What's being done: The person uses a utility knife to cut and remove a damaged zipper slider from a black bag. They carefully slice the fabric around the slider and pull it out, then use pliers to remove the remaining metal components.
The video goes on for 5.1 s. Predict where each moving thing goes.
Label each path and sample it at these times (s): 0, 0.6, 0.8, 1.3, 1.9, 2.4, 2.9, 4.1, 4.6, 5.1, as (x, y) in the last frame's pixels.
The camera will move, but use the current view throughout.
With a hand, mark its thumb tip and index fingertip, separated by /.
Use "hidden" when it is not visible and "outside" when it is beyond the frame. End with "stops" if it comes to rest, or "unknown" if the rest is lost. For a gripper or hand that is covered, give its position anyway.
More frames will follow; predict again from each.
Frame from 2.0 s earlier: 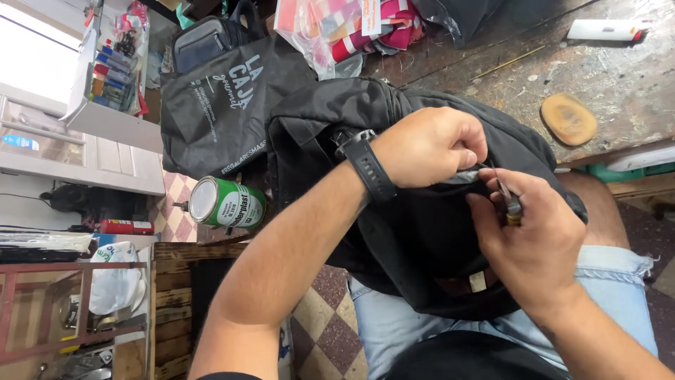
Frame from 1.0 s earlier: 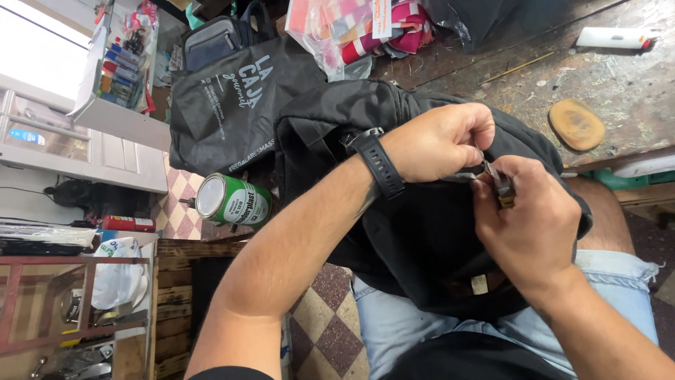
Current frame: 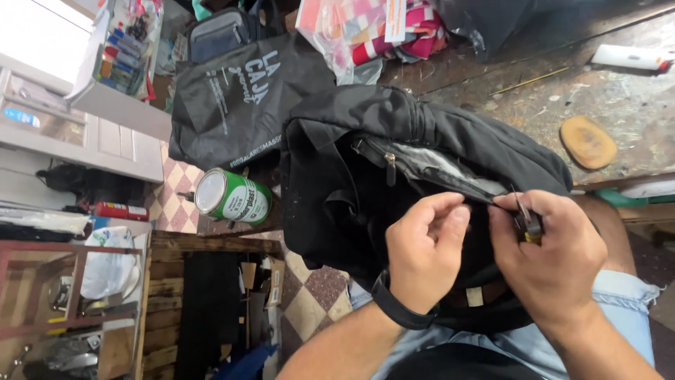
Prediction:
black zippered bag: (422, 195) (411, 190) (405, 188) (399, 188) (401, 189) (397, 190) stops
yellow and black utility knife: (529, 227) (546, 226) (572, 216) (533, 199) (535, 201) (531, 207) (527, 204) (518, 207) (516, 212) (516, 214)
left hand: (463, 210)/(462, 200) (453, 190)/(454, 195) (450, 193)/(452, 192) (422, 181)/(424, 155) (415, 170)/(412, 171) (413, 164)/(413, 170) (407, 174)/(403, 175) (395, 174)/(395, 175) (398, 176)/(392, 170) (400, 177)/(399, 180)
right hand: (502, 205)/(513, 201) (510, 209)/(519, 208) (532, 200)/(543, 192) (497, 200)/(515, 181) (500, 201)/(518, 192) (496, 202)/(511, 193) (494, 200)/(505, 192) (489, 205)/(499, 194) stops

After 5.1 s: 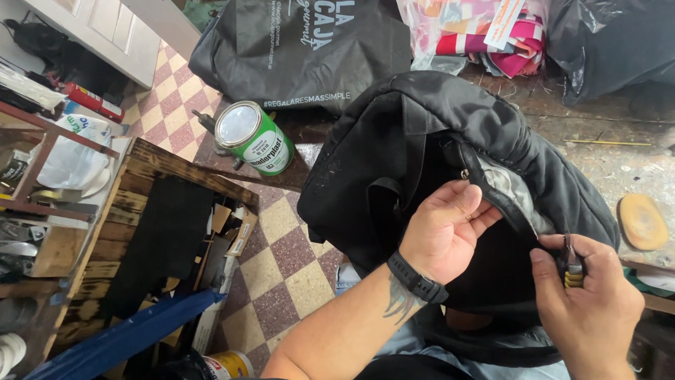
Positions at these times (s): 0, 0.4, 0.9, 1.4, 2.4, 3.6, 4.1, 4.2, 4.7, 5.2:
yellow and black utility knife: (572, 269) (572, 270) (581, 273) (567, 256) (493, 99) (488, 178) (484, 180) (486, 182) (479, 183) (480, 185)
left hand: (478, 192)/(473, 193) (482, 190)/(482, 191) (499, 209)/(503, 166) (476, 179)/(457, 148) (461, 151)/(456, 143) (450, 158)/(451, 152) (452, 160)/(453, 157) (452, 160)/(452, 158) (450, 163)/(449, 160) (448, 165)/(445, 164)
right hand: (541, 252)/(557, 240) (542, 253)/(557, 239) (549, 253)/(574, 237) (537, 233)/(558, 218) (476, 125)/(468, 111) (494, 191)/(487, 163) (487, 191)/(482, 162) (490, 192)/(483, 163) (480, 192)/(477, 164) (484, 195)/(478, 166)

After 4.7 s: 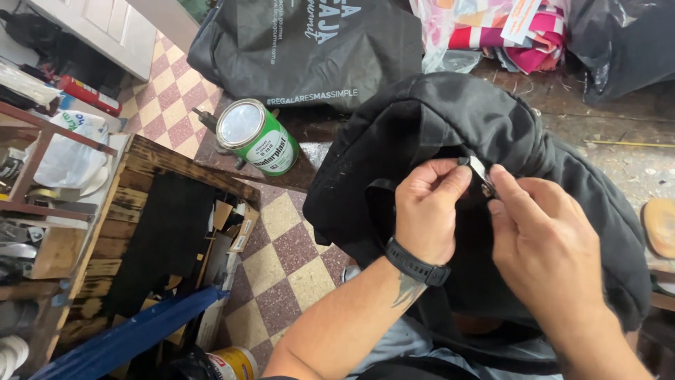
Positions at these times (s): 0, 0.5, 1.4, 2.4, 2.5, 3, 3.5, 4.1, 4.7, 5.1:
black zippered bag: (471, 214) (474, 216) (476, 220) (472, 219) (474, 219) (474, 217) (487, 225) stops
yellow and black utility knife: (499, 192) (499, 194) (499, 191) (512, 129) (511, 127) (591, 174) (515, 201) (512, 198) (514, 193) (515, 191)
right hand: (499, 201)/(497, 172) (503, 205)/(497, 174) (504, 200)/(497, 167) (515, 139)/(511, 117) (516, 137)/(512, 116) (589, 201)/(590, 141) (519, 215)/(510, 184) (514, 211)/(505, 187) (508, 203)/(507, 182) (509, 205)/(507, 180)

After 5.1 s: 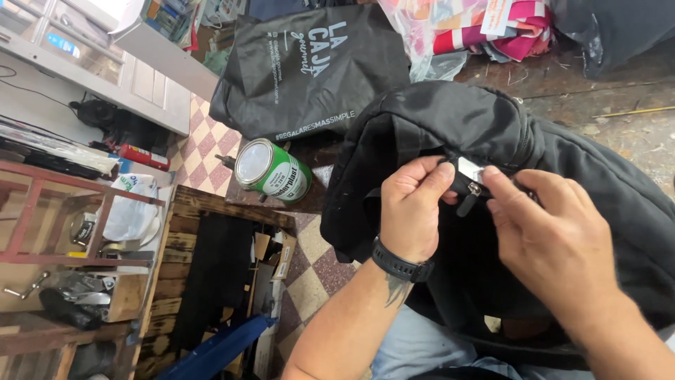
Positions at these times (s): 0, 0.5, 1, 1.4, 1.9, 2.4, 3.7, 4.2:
yellow and black utility knife: (500, 184) (506, 185) (497, 189) (495, 185) (499, 181) (497, 184) (483, 125) (496, 113)
left hand: (449, 166)/(455, 159) (450, 167)/(454, 161) (446, 167)/(454, 161) (446, 165)/(456, 161) (447, 166)/(453, 159) (447, 170)/(451, 163) (462, 159)/(458, 163) (461, 172)/(454, 183)
right hand: (499, 198)/(488, 174) (505, 202)/(494, 175) (498, 199)/(484, 178) (497, 194)/(485, 173) (500, 194)/(487, 170) (497, 194)/(484, 171) (488, 146)/(483, 110) (489, 133)/(495, 101)

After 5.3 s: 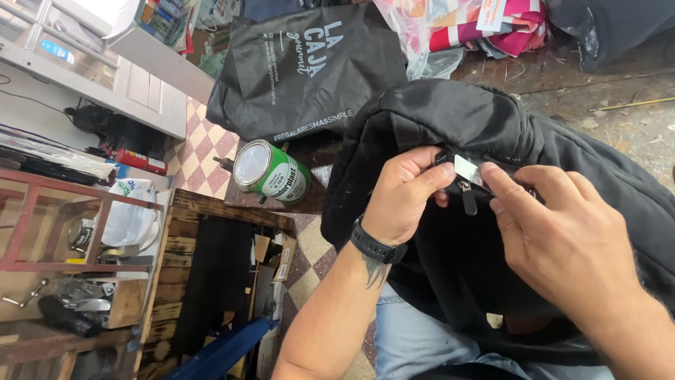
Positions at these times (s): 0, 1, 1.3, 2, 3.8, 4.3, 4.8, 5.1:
black zippered bag: (480, 220) (484, 224) (485, 223) (483, 223) (495, 227) (495, 227) (495, 227) (486, 221)
yellow and black utility knife: (500, 184) (498, 179) (504, 178) (541, 178) outside outside stops
right hand: (505, 194)/(489, 172) (517, 187)/(488, 167) (517, 186)/(495, 165) (530, 189)/(531, 146) outside outside outside (538, 149)/(532, 134)

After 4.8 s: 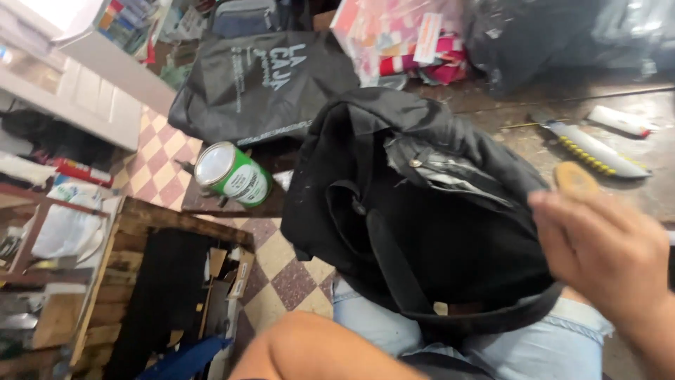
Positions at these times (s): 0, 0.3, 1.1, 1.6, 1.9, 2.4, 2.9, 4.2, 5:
black zippered bag: (422, 211) (415, 209) (407, 201) (419, 208) (420, 209) (424, 213) (422, 211) (427, 210) (431, 209)
yellow and black utility knife: (593, 150) (593, 150) (555, 135) (573, 189) (547, 181) (577, 187) (571, 185) (613, 220) (573, 172)
right hand: (540, 206)/(536, 202) (448, 147)/(443, 135) (555, 155)/(563, 126) (578, 191)/(581, 167) (528, 202)/(542, 175) (542, 197)/(555, 170) (538, 195)/(550, 166) (566, 227)/(581, 204) (540, 185)/(548, 174)

